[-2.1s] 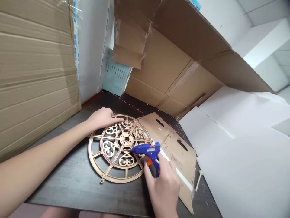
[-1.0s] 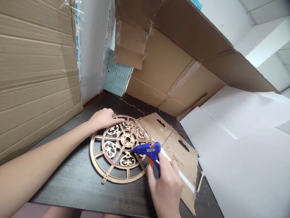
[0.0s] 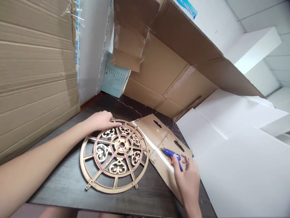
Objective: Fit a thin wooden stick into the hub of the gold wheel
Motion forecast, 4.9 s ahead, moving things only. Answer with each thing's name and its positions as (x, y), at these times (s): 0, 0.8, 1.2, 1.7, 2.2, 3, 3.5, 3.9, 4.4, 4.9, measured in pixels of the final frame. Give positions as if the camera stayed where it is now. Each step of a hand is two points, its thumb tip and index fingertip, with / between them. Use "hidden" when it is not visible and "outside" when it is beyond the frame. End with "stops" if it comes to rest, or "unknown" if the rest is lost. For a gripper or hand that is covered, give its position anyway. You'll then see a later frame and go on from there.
right hand: (175, 156)/(180, 157) (126, 144)/(127, 151) (130, 144)/(129, 149) (132, 149)/(130, 152) (131, 146)/(129, 151) (129, 145)/(129, 151) (128, 146)/(128, 153) stops

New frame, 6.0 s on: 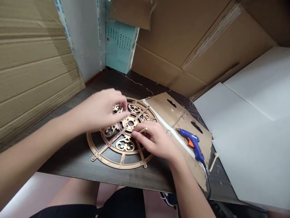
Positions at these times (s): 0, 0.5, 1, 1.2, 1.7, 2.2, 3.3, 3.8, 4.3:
left hand: (130, 116)/(124, 112) (125, 148)/(127, 139) (126, 147)/(126, 138) (126, 148)/(127, 137) (125, 147)/(126, 138) stops

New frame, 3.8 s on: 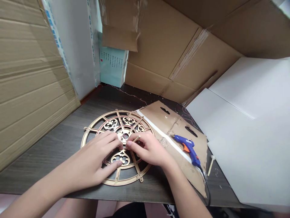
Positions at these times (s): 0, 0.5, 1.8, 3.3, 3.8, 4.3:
thin wooden stick: (134, 141) (133, 140) (131, 134) stops
right hand: (128, 144)/(126, 150) (128, 143)/(127, 149) (124, 138)/(117, 134) stops

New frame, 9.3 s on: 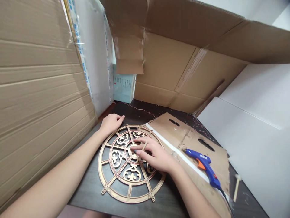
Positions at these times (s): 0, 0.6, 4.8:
left hand: (124, 116)/(121, 123) (128, 122)/(120, 127) unknown

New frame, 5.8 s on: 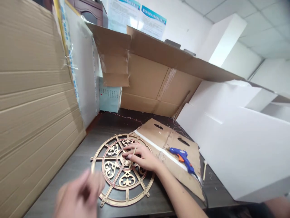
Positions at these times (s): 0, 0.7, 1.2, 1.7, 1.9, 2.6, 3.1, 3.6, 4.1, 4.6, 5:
left hand: (105, 156)/(109, 178) (119, 128)/(115, 134) (120, 130)/(117, 136) (121, 131)/(117, 137) stops
right hand: (129, 157)/(123, 157) (129, 157)/(122, 156) (128, 159)/(123, 157) (129, 159)/(123, 157) (130, 159)/(123, 158) (130, 159)/(123, 159) (130, 158)/(124, 158) (130, 159)/(123, 158) (130, 159)/(123, 155) (130, 157)/(123, 150) (129, 157)/(123, 149)

